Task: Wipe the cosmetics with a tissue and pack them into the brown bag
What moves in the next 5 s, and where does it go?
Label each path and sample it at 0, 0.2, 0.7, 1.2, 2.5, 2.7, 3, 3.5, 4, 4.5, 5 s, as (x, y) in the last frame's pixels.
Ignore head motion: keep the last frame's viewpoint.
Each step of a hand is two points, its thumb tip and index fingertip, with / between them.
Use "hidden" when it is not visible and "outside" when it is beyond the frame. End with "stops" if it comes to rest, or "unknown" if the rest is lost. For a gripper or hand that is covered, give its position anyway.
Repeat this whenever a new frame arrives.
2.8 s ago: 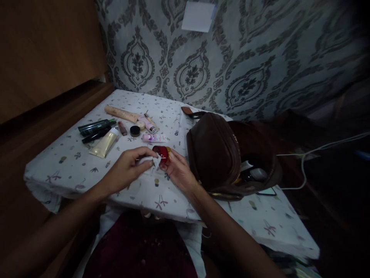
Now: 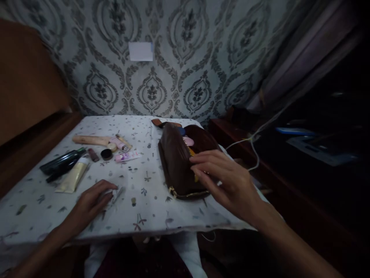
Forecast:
white tissue: (114, 195) (106, 195) (87, 173) (106, 155) (114, 179) (114, 179) (122, 181) (112, 184) (111, 185) (114, 182) (116, 180)
small jar with black lid: (106, 154) (106, 154) (106, 154) hidden (125, 179) (125, 179) (132, 179) (125, 179) stops
left hand: (112, 194)/(117, 190) (105, 190)/(111, 188) (87, 171)/(94, 170) (110, 153)/(107, 148) (113, 179)/(120, 171) (111, 182)/(120, 174) (116, 186)/(126, 179) (111, 180)/(119, 173) (111, 183)/(115, 176) (108, 188)/(117, 177) (112, 181)/(121, 174)
right hand: (196, 171)/(190, 174) (168, 191)/(161, 193) (122, 186)/(118, 187) (122, 187)/(119, 188) (117, 188)/(117, 176) (117, 188)/(116, 176) (123, 185)/(117, 179) (118, 189)/(117, 175) (117, 187)/(118, 174) (119, 187)/(117, 174) (120, 188)/(118, 168)

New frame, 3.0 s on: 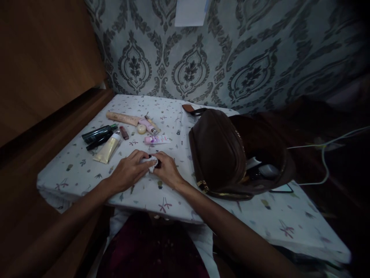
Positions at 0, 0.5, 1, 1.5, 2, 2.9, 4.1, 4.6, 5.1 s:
white tissue: (152, 163) (142, 164) (142, 165) (146, 163) (148, 161) (145, 166) (148, 166) stops
left hand: (147, 166)/(156, 162) (142, 160)/(149, 154) (142, 162)/(145, 157) (140, 167)/(149, 158) (144, 161)/(152, 157) (140, 169)/(151, 161) (144, 170)/(153, 160) stops
right hand: (151, 167)/(146, 160) (146, 169)/(146, 156) (146, 167)/(148, 156) (148, 168)/(147, 155) (150, 169)/(149, 150) (150, 173)/(146, 163) (153, 170)/(148, 160) (154, 169)/(149, 161) (154, 170)/(152, 162)

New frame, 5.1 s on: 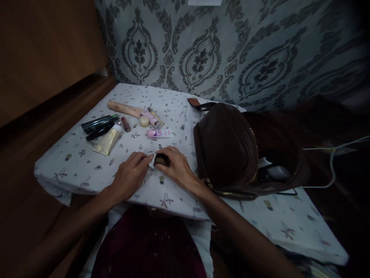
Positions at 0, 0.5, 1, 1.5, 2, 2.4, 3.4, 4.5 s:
white tissue: (151, 161) (150, 160) (154, 157) (162, 158) (155, 162) (151, 158) (156, 165) hidden
small jar with black lid: (161, 160) (161, 154) (162, 159) (163, 150) (161, 151) (161, 149) (164, 162) outside
left hand: (146, 165)/(155, 156) (147, 164)/(156, 152) (148, 160)/(162, 145) (155, 168)/(167, 161) (154, 166)/(160, 165) (146, 162)/(158, 156) (152, 163)/(171, 156) (232, 187)/(274, 181)
right hand: (156, 164)/(154, 156) (158, 158)/(164, 151) (159, 158)/(156, 151) (164, 146)/(163, 147) (168, 144)/(160, 148) (169, 147)/(163, 148) (152, 171)/(154, 157) (360, 155)/(356, 132)

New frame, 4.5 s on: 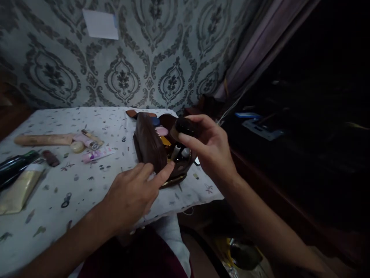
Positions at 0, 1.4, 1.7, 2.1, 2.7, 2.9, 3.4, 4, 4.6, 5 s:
small jar with black lid: (184, 130) hidden hidden (173, 159) hidden hidden hidden hidden hidden hidden
left hand: (149, 180)/(169, 164) (144, 188)/(167, 172) (141, 173)/(164, 158) (151, 164)/(160, 155) (150, 165)/(160, 155) (149, 165)/(159, 155) (148, 166)/(160, 156) (146, 168)/(162, 154) (146, 169)/(166, 151) (129, 178)/(139, 173)
right hand: (176, 136)/(181, 122) (172, 160)/(169, 155) (174, 149)/(170, 150) (182, 181)/(174, 178) (173, 158)/(168, 157) (171, 157)/(166, 158) (173, 157)/(167, 157) (171, 156)/(167, 157) (172, 151)/(171, 152) (163, 210)/(163, 213)

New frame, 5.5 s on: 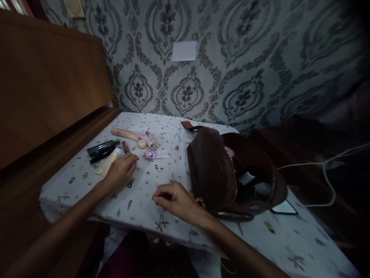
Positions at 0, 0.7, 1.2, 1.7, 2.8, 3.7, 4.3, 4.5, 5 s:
white tissue: hidden hidden (115, 158) hidden (128, 164) (136, 158) (139, 155) (146, 159) (146, 170)
cream tube with white cap: (108, 163) (108, 163) (112, 160) hidden (139, 176) (142, 172) (144, 173) (150, 164) (150, 160)
left hand: (134, 162)/(139, 162) (108, 152)/(110, 154) (118, 162)/(112, 159) unknown
right hand: (154, 199)/(154, 204) (145, 180)/(146, 183) (144, 184)/(144, 188) (148, 164)/(146, 155) (130, 169)/(131, 163) (137, 165)/(136, 163) (143, 158)/(141, 158) (151, 152)/(144, 155) (150, 152)/(147, 156)

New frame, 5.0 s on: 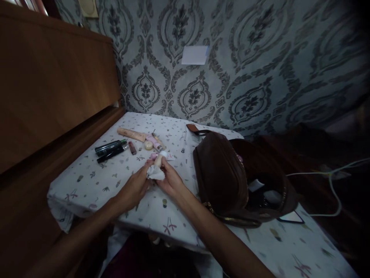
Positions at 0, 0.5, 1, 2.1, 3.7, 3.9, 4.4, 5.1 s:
white tissue: (155, 172) (124, 163) (148, 152) hidden (151, 160) (151, 162) (157, 161) (155, 161)
cream tube with white cap: (158, 162) (142, 165) (146, 168) (144, 167) (156, 171) (156, 171) hidden hidden
small round cream-colored jar: (149, 145) (149, 145) hidden (149, 145) (160, 159) (159, 159) (159, 162) (159, 163)
left hand: (152, 177)/(156, 163) (134, 160)/(126, 166) (143, 153)/(151, 147) (152, 147)/(149, 143) (152, 148)/(154, 144) (154, 149)/(156, 151) (157, 155)/(159, 153) (156, 153)/(163, 152)
right hand: (159, 155)/(155, 158) (150, 166)/(153, 161) (149, 172)/(150, 164) (153, 170)/(153, 161) (157, 165)/(159, 156) (157, 162)/(161, 155) (162, 156)/(159, 163) (152, 166)/(157, 158)

